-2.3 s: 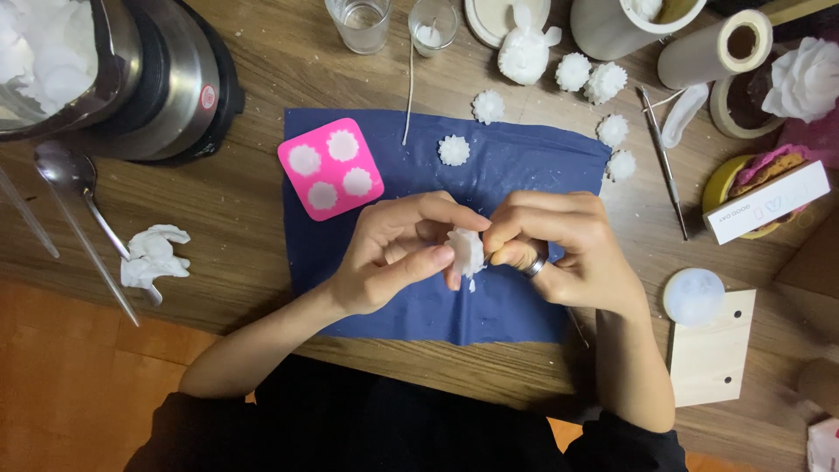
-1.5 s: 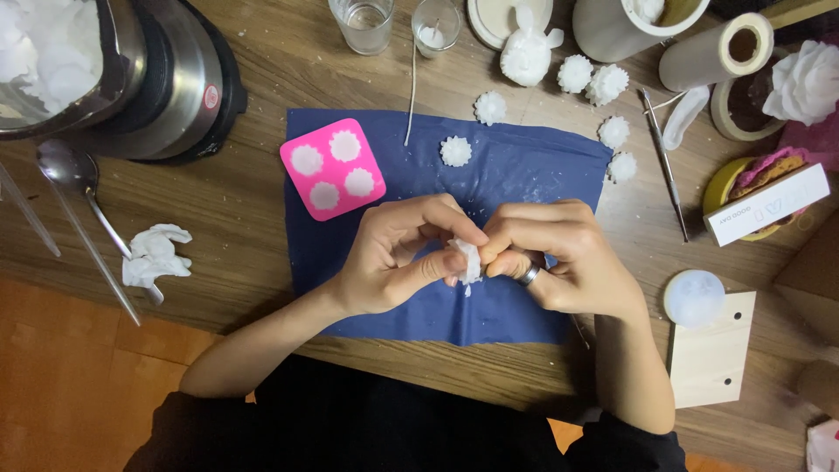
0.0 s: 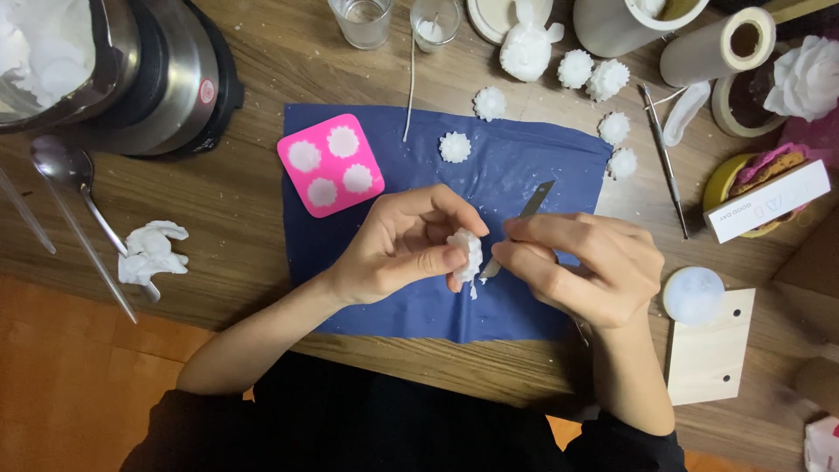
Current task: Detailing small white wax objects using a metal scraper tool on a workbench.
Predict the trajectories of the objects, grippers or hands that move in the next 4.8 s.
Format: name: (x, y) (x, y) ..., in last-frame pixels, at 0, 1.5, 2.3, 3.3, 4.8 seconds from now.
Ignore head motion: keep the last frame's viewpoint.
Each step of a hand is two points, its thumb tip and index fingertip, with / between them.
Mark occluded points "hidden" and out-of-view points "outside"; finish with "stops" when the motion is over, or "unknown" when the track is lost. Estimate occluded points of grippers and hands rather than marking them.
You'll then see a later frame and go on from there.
small white wax flower: (465, 253) (456, 248) (448, 251) (446, 269) (452, 261)
flat metal scraper blade: (519, 227) hidden (479, 253) (488, 269) (509, 239)
left hand: (467, 257)/(486, 235) (461, 259)/(473, 231) (456, 254)/(460, 245) (454, 271)/(459, 261) (461, 264)/(471, 254)
right hand: (521, 225)/(500, 258) (495, 252)/(494, 263) (484, 246)/(479, 253) (509, 260)/(481, 263) (510, 269)/(487, 250)

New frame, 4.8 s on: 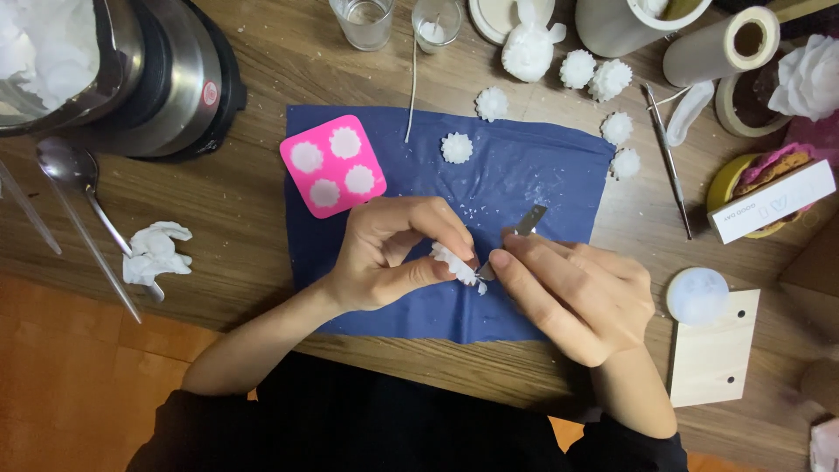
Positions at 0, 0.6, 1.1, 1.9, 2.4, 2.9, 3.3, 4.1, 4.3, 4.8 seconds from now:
small white wax flower: (455, 264) (456, 267) (457, 271) (464, 278) (466, 280) (465, 278) (468, 282) (469, 287) stops
flat metal scraper blade: (511, 241) (513, 245) (510, 245) (497, 276) (491, 277) (489, 279) (492, 280) stops
left hand: (464, 266)/(474, 256) (466, 267)/(475, 258) (468, 269)/(476, 267) (470, 272)/(476, 283) (472, 275)/(472, 287) (470, 275)/(474, 273) (472, 281)/(477, 276) (475, 287)/(475, 287) (476, 286)/(473, 295) (479, 287)/(470, 299)
right hand: (513, 272)/(490, 253) (517, 275)/(491, 258) (517, 253)/(489, 260) (506, 253)/(489, 275) (498, 251)/(490, 273) (497, 251)/(488, 274) (489, 269)/(479, 292) (504, 262)/(496, 277) (500, 261)/(495, 277) (498, 265)/(495, 285)

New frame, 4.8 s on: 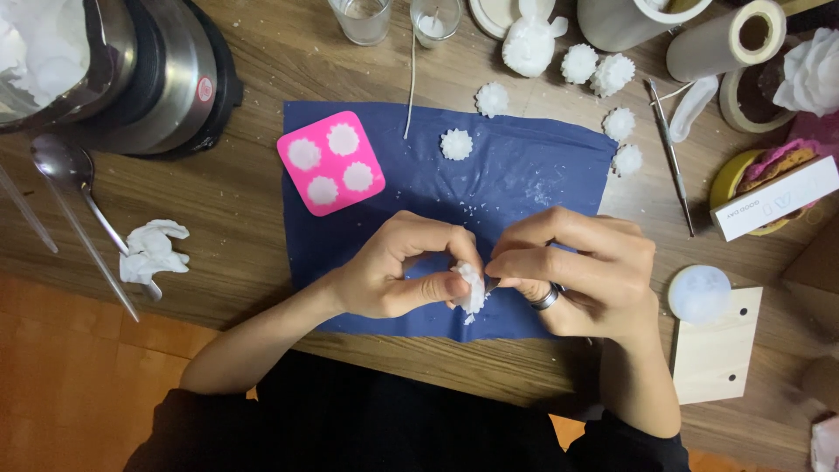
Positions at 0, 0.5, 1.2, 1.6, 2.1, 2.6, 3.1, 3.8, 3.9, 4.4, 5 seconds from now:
small white wax flower: (471, 288) (471, 286) (472, 291) (465, 282) (459, 272) (461, 285) (459, 287) (462, 299) (464, 299) (445, 247) (455, 263)
flat metal scraper blade: (493, 282) (493, 281) hidden hidden (494, 268) (519, 279) (522, 274) (507, 253) (508, 255) (516, 252) (524, 248)
left hand: (477, 286)/(469, 297) (479, 285)/(468, 296) (482, 290)/(473, 291) (473, 282)/(467, 282) (465, 272)/(476, 263) (450, 282)/(471, 266) (449, 283)/(470, 270) (467, 306)/(468, 295) (469, 308)/(473, 297) (448, 256)/(459, 245) (458, 268)/(464, 255)
right hand: (497, 263)/(494, 283) (491, 259)/(488, 279) (485, 276)/(486, 300) (495, 290)/(498, 300) (510, 257)/(498, 265) (497, 288)/(503, 281) (498, 275)/(500, 282) (496, 279)/(495, 276) (503, 281)/(501, 271) (495, 240)/(504, 221) (544, 248)/(512, 255)

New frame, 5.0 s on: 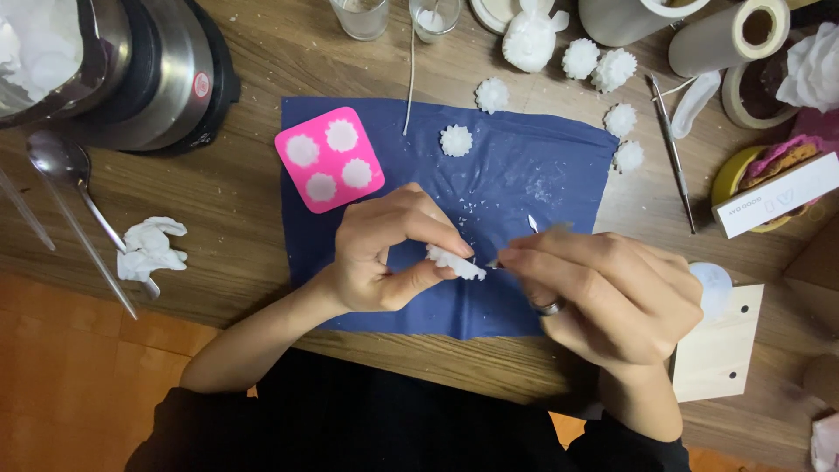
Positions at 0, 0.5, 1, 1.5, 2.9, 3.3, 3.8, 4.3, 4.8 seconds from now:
small white wax flower: (455, 262) (458, 270) (461, 277) (462, 281) (472, 290) (472, 290) (475, 293) stops
flat metal scraper blade: (524, 248) (523, 239) (519, 241) (514, 242) (494, 280) (496, 280) (495, 284) (493, 290) (489, 296)
left hand: (457, 268)/(463, 255) (462, 272)/(469, 266) (465, 278)/(467, 268) (467, 279)/(473, 272) (471, 284)/(468, 291) (473, 287)/(464, 292) (474, 292)/(467, 295) (475, 294)/(472, 296) (474, 294)/(471, 301)
right hand: (544, 248)/(512, 254) (542, 264)/(509, 260) (538, 317)/(500, 269) (529, 310)/(495, 270) (514, 265)/(492, 270) (511, 264)/(493, 271) (505, 267)/(493, 275) (503, 273)/(488, 285) (503, 275)/(485, 291)

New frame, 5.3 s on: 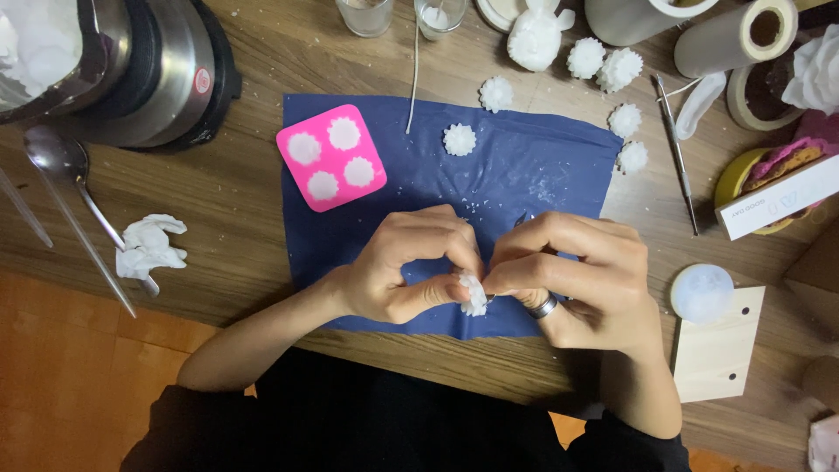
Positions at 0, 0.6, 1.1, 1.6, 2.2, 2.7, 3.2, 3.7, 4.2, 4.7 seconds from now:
small white wax flower: (472, 294) (467, 288) (473, 264) (467, 274) (466, 277) (465, 281) (465, 282) stops
flat metal scraper blade: hidden hidden (515, 245) (529, 244) (527, 250) (529, 257) (525, 257) (526, 254) (524, 252) (520, 244)
left hand: (473, 290)/(470, 294) (464, 287)/(464, 288) (474, 271)/(482, 264) (473, 280)/(478, 275) (473, 281)/(478, 275) (468, 287)/(478, 277) (468, 287)/(478, 278) (468, 289)/(475, 281) (471, 288)/(475, 282) (474, 291)/(475, 287)
right hand: (513, 270)/(489, 287) (503, 280)/(481, 286) (530, 259)/(505, 255) (528, 301)/(507, 268) (527, 315)/(505, 271) (513, 288)/(512, 278) (505, 291)/(504, 277) (506, 282)/(502, 279) (505, 277)/(499, 277) (523, 301)/(495, 278)

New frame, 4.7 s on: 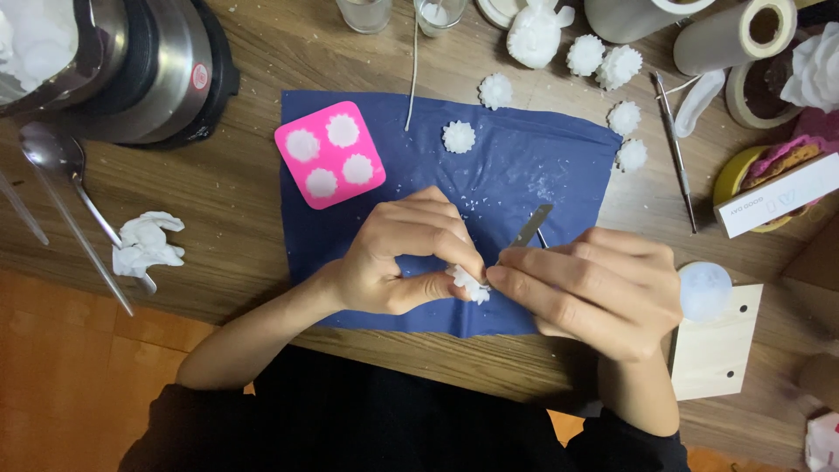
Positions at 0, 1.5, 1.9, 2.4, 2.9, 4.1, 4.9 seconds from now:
small white wax flower: (471, 283) (476, 272) (476, 274) (474, 273) (468, 269) (466, 266) (460, 273)
flat metal scraper blade: (520, 241) (501, 274) (501, 274) (497, 273) (493, 274) hidden (524, 255)
left hand: (475, 289)/(476, 284) (476, 270)/(479, 265) (477, 273)/(475, 269) (474, 270)/(475, 268) (467, 268)/(471, 262) (466, 267)/(467, 260) (468, 281)/(473, 270)
right hand: (524, 299)/(496, 275) (526, 260)/(505, 263) (525, 260)/(505, 263) (524, 257)/(499, 263) (517, 260)/(494, 262) (501, 282)/(511, 265) (505, 281)/(509, 271)

